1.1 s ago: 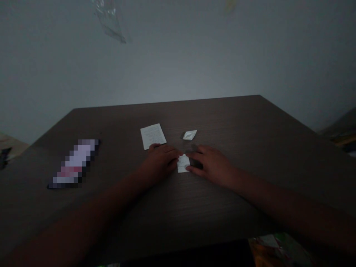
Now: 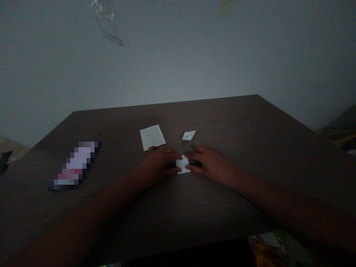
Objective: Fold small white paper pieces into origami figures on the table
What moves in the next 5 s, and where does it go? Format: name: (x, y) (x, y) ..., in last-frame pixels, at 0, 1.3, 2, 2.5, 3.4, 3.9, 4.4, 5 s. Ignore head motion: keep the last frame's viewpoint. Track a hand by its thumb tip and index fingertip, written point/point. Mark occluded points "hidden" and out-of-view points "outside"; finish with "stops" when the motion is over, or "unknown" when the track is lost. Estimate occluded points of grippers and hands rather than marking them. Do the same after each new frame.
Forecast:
left hand: (176, 168)/(181, 161) (177, 166)/(187, 166) (176, 168)/(186, 167) (178, 173)/(184, 167) (174, 172)/(181, 170) (176, 168)/(183, 168) (179, 170)/(183, 167) (178, 164)/(181, 165)
right hand: (187, 166)/(184, 159) (189, 165)/(185, 166) (195, 175)/(195, 178) (195, 166)/(191, 168) (195, 164)/(197, 170) (190, 173)/(188, 167) (191, 166)/(190, 171) (188, 167)/(187, 166)

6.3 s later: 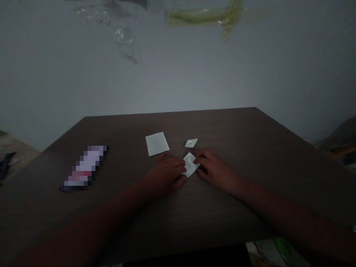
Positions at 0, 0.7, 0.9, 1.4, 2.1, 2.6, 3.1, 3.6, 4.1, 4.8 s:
left hand: (181, 176)/(185, 174) (175, 172)/(182, 173) (177, 175)/(180, 174) (183, 177)/(185, 169) (181, 177)/(186, 177) (181, 179)/(187, 181) (179, 180)/(188, 180) (179, 176)/(189, 171) (178, 176)/(188, 172) (175, 178)/(187, 173)
right hand: (197, 169)/(191, 167) (195, 179)/(189, 175) (194, 178)/(192, 172) (193, 181)/(194, 172) (193, 175)/(190, 178) (191, 170)/(192, 172) (189, 167)/(192, 162) (195, 170)/(188, 171) (196, 173)/(187, 170) (196, 173)/(186, 168)

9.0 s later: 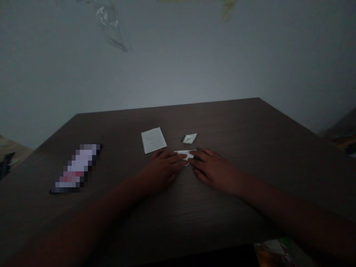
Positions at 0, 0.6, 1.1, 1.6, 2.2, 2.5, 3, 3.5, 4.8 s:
right hand: (194, 170)/(186, 163) (196, 163)/(193, 162) (199, 155)/(198, 156) (192, 171)/(185, 168) (193, 175)/(183, 170) (192, 175)/(182, 172) (192, 174)/(182, 168) stops

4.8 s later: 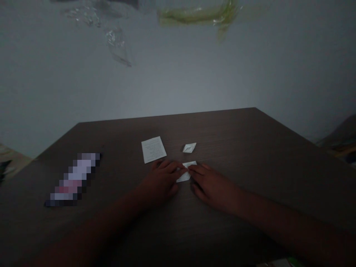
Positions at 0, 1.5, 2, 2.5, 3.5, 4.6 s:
left hand: (174, 183)/(187, 172) (174, 182)/(189, 173) (179, 178)/(189, 172) (180, 179)/(185, 173) (178, 180)/(188, 176) (179, 182)/(188, 176)
right hand: (191, 184)/(182, 175) (201, 171)/(199, 171) (198, 174)/(199, 174) (194, 180)/(190, 180) (198, 169)/(197, 172) unknown

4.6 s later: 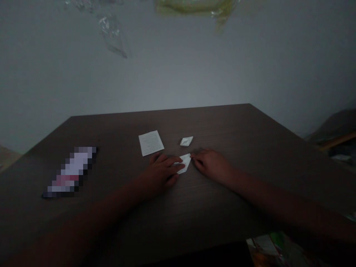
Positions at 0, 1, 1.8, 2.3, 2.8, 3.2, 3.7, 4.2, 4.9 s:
left hand: (176, 175)/(185, 169) (174, 173)/(185, 169) (174, 176)/(180, 172) (176, 177)/(183, 169) (169, 169)/(179, 169) (173, 174)/(175, 176) (174, 171)/(178, 174) (173, 169)/(176, 172) (175, 168)/(179, 165)

